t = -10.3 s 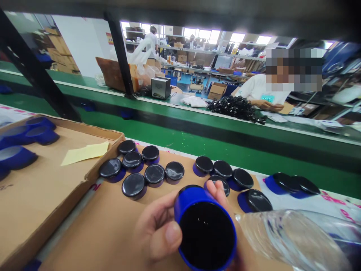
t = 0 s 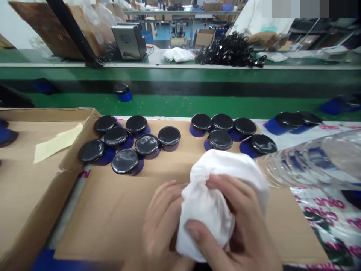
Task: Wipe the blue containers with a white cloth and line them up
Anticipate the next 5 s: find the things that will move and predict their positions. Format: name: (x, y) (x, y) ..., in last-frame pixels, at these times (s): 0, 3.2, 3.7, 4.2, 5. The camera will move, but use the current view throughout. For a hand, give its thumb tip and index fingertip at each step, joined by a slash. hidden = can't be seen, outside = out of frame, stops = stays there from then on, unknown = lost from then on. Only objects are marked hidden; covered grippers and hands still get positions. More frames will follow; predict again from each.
blue container with black cap: (179, 237) (192, 214) (181, 202) (176, 198) (189, 219)
white cloth: (214, 199) hidden hidden (195, 216) hidden
left hand: (187, 218)/(200, 190) (201, 222)/(183, 185) (203, 223)/(179, 182) (211, 224)/(187, 192) (211, 268)/(179, 191)

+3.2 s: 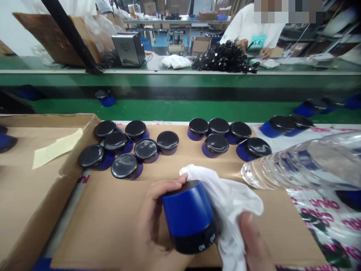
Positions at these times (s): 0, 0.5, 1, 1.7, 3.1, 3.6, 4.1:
blue container with black cap: (190, 217) (179, 206) (175, 201) (187, 222) (196, 230) (193, 230) (195, 219)
white cloth: hidden hidden (192, 219) hidden (223, 194) (222, 199) (230, 196)
left hand: (199, 225)/(181, 189) (200, 226)/(176, 185) (208, 227)/(185, 196) (208, 270)/(177, 195) (179, 220)/(190, 200) (191, 246)/(187, 200) (196, 228)/(185, 188)

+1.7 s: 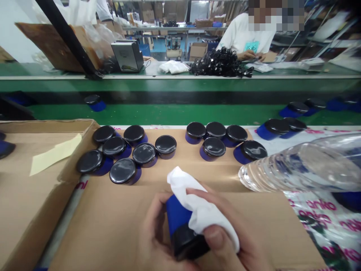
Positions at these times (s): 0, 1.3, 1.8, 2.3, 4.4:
blue container with black cap: (185, 227) (191, 235) (188, 236) (190, 226) (194, 230)
white cloth: hidden (220, 198) (219, 203) (227, 200) (227, 200)
left hand: outside/(175, 199) (176, 225)/(187, 205) (189, 251)/(184, 205) (194, 233)/(183, 193) outside/(192, 189)

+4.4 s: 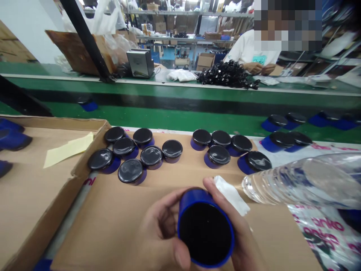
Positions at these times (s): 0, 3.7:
blue container with black cap: (204, 227) (174, 103)
blue container with black cap: (172, 151) (200, 158)
left hand: outside/(199, 192) (194, 136)/(203, 141)

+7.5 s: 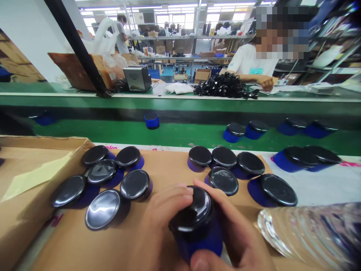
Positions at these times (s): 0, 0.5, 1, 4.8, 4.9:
blue container with black cap: (196, 224) (198, 233) (210, 243) hidden outside
white cloth: (242, 250) (242, 250) (242, 250) outside outside
left hand: (193, 255)/(192, 200) (175, 232)/(200, 200) (198, 251)/(212, 209) unknown
right hand: (192, 253)/(199, 185) (206, 227)/(204, 203) (313, 224)/(246, 233) outside outside

